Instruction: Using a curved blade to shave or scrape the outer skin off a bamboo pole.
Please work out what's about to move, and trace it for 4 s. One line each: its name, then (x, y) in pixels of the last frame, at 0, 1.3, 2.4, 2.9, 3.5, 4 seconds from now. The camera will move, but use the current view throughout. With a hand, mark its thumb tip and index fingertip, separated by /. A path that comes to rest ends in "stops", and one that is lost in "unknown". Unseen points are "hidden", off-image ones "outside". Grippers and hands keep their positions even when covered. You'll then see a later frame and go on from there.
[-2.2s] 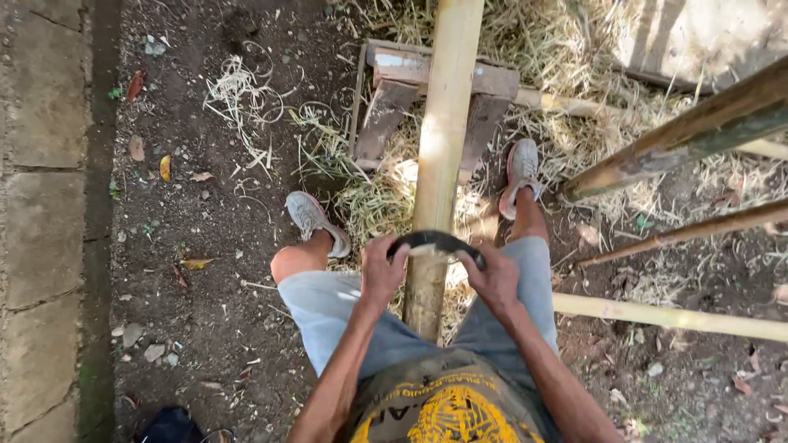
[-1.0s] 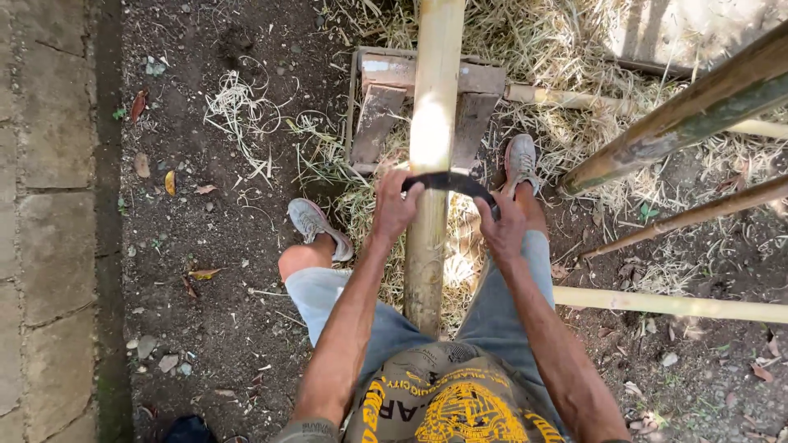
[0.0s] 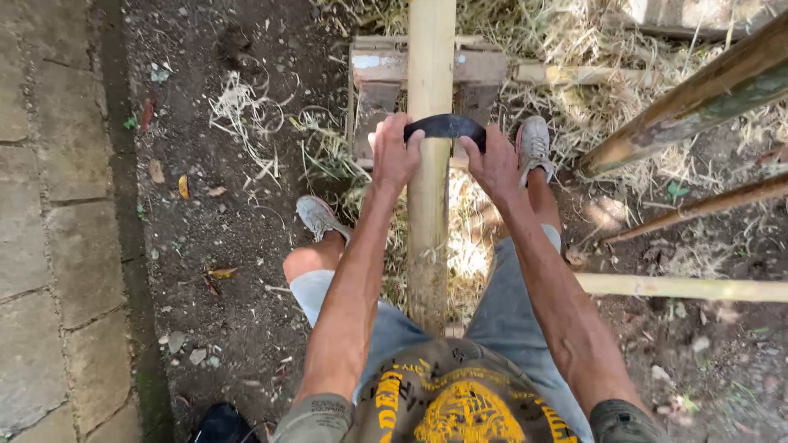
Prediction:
curved dark blade: (446, 126) (451, 176) (451, 185) (454, 198) (458, 216) (447, 203)
left hand: (419, 130)/(410, 125) (423, 185)/(419, 188) (426, 197)/(423, 200) (430, 211)/(422, 215) (434, 222)/(428, 218) (422, 212)/(411, 207)
right hand: (464, 139)/(484, 142) (464, 183)/(481, 187) (464, 197)/(483, 199) (464, 205)/(483, 211) (465, 222)/(481, 227) (465, 212)/(485, 213)

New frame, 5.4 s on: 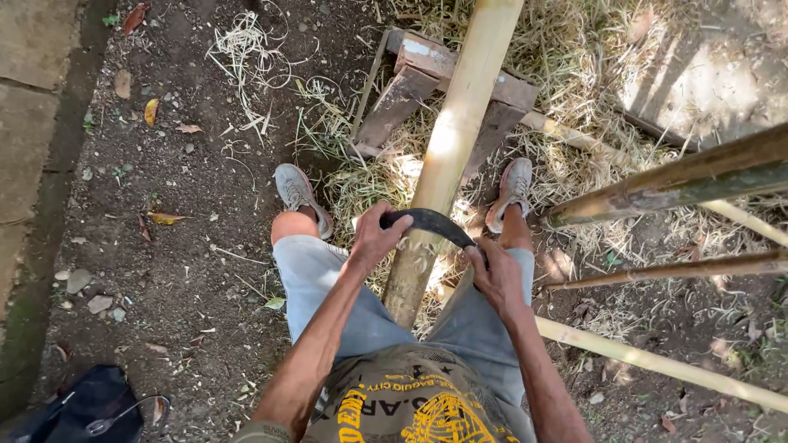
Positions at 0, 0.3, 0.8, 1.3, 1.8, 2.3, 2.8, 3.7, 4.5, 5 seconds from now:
curved dark blade: (431, 221) (460, 166) (468, 145) (473, 101) (420, 214) (472, 136) (473, 158) (476, 135) (453, 223) (442, 224)
thick, partly shaved bamboo pole: (448, 154) (448, 154) (448, 154) (448, 154) (448, 154) (448, 154) (448, 154) (448, 154) (448, 154) (449, 116)
left hand: (407, 219)/(393, 220) (431, 165)/(417, 170) (432, 139)/(422, 141) (446, 107)/(434, 107) (396, 211)/(388, 212) (435, 141)/(431, 141) (435, 156)/(431, 156) (442, 137)/(436, 135) (426, 223)/(416, 225) (464, 186)/(431, 163)
right hand: (470, 249)/(475, 240) (493, 195)/(502, 183) (500, 171)/(505, 159) (508, 136)/(517, 122) (454, 244)/(459, 228) (516, 166)/(519, 154) (507, 189)/(512, 178) (492, 157)/(515, 166) (470, 236)/(490, 241) (456, 236)/(475, 236)

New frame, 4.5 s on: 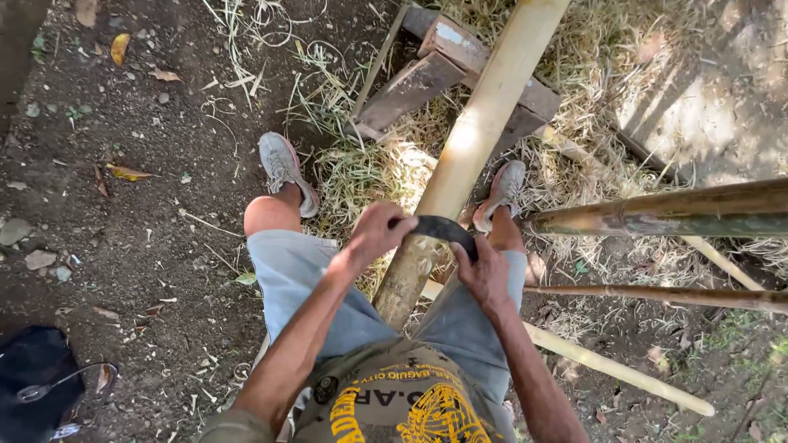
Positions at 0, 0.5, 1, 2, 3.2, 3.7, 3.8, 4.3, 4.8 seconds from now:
curved dark blade: (441, 228) (429, 227) (441, 182) (456, 123) (434, 168) (429, 163) (445, 134) (427, 167) (421, 184)
thick, partly shaved bamboo pole: (463, 154) (460, 117) (444, 137) stops
left hand: (413, 223)/(402, 223) (459, 193)/(428, 161) (423, 170)/(418, 163) (423, 121)/(415, 120) (409, 161)/(400, 155) (402, 156)/(392, 160) (413, 128)/(406, 131) (402, 159)/(393, 157) (390, 179)/(380, 176)
right hand: (456, 244)/(474, 252) (441, 241)/(459, 245) (445, 198)/(460, 205) (478, 145)/(486, 152) (449, 195)/(460, 203) (450, 188)/(462, 205) (466, 157)/(477, 177) (448, 192)/(457, 202) (442, 204)/(452, 214)

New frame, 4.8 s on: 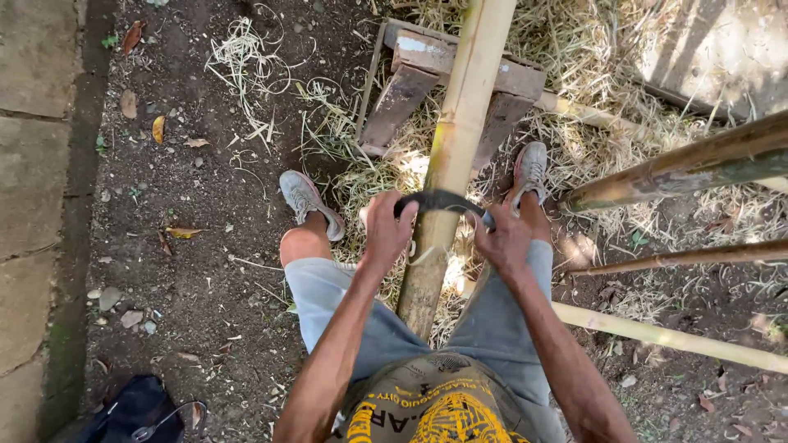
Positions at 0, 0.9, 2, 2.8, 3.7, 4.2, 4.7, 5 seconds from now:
curved dark blade: (443, 201) (429, 207) (437, 233) (439, 161) (420, 127) (445, 151) (448, 110) (452, 102)
thick, partly shaved bamboo pole: (452, 160) (452, 160) (452, 160) (452, 160) (454, 117) (445, 152) stops
left hand: (413, 205)/(403, 204) (403, 209)/(396, 205) (410, 236)/(402, 232) (415, 158)/(405, 161) (452, 225)/(412, 199) (413, 159)/(408, 150) (419, 108)/(411, 102) (420, 105)/(412, 101)
right hand: (469, 215)/(483, 221) (458, 227)/(472, 231) (463, 242)/(474, 239) (472, 180)/(483, 181) (462, 142)/(470, 137) (474, 166)/(482, 162) (483, 126)/(497, 130) (485, 117)/(501, 114)

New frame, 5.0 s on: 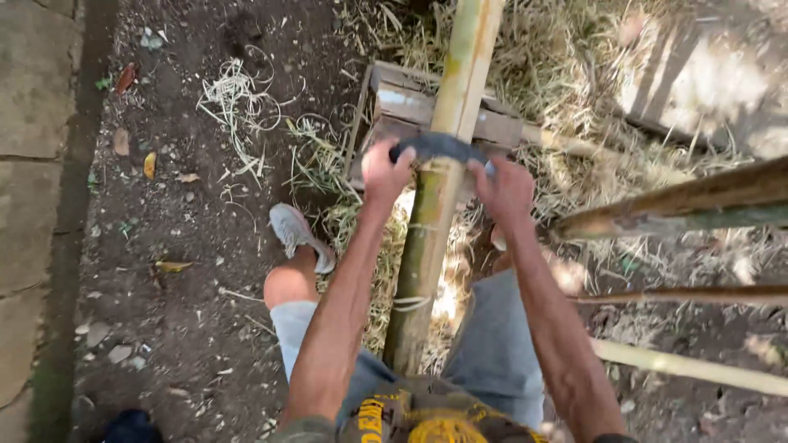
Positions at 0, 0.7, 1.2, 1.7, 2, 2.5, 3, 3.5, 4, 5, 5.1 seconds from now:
curved dark blade: (441, 145) (428, 180) (436, 170) (409, 276) (430, 218) (447, 157) (423, 271) (452, 155) (442, 217) (455, 154) (451, 171)
left hand: (408, 149)/(401, 145) (397, 184)/(392, 186) (406, 179)/(401, 180) (383, 274)/(376, 265) (402, 225)/(393, 228) (414, 164)/(409, 160) (395, 286)/(388, 280) (416, 164)/(406, 166) (412, 228)/(401, 223) (424, 160)/(412, 158) (420, 176)/(407, 176)
right hand: (473, 160)/(489, 155) (464, 198)/(475, 207) (469, 189)/(483, 189) (441, 288)/(455, 287) (463, 234)/(472, 234) (476, 175)/(489, 177) (454, 283)/(465, 281) (482, 171)/(493, 175) (467, 231)/(483, 228) (479, 172)/(489, 178) (476, 188)/(487, 189)

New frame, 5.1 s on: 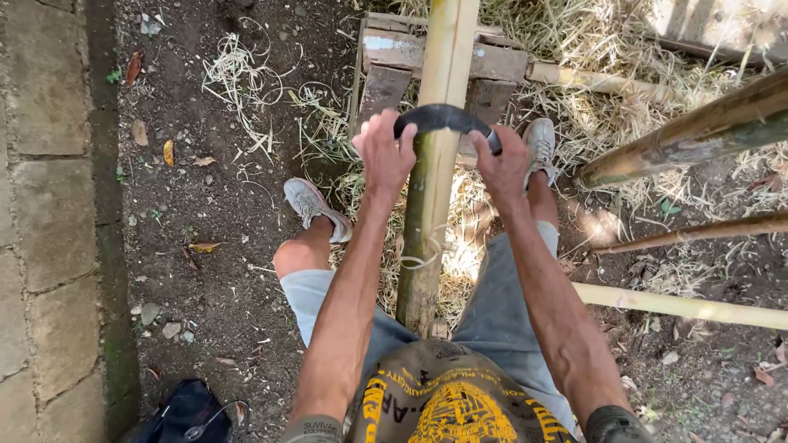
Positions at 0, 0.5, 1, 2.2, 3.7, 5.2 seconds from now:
curved dark blade: (446, 117) (435, 237) (442, 150) (419, 247) (446, 76) (439, 139)
left hand: (412, 125)/(399, 126) (402, 252)/(393, 249) (409, 160)/(398, 162) (384, 257)/(374, 251) (413, 93)/(407, 90) (410, 144)/(391, 142)
right hand: (474, 134)/(488, 134) (461, 243)/(473, 235) (469, 161)/(479, 156) (448, 254)/(462, 248) (479, 93)/(495, 88) (468, 158)/(478, 157)

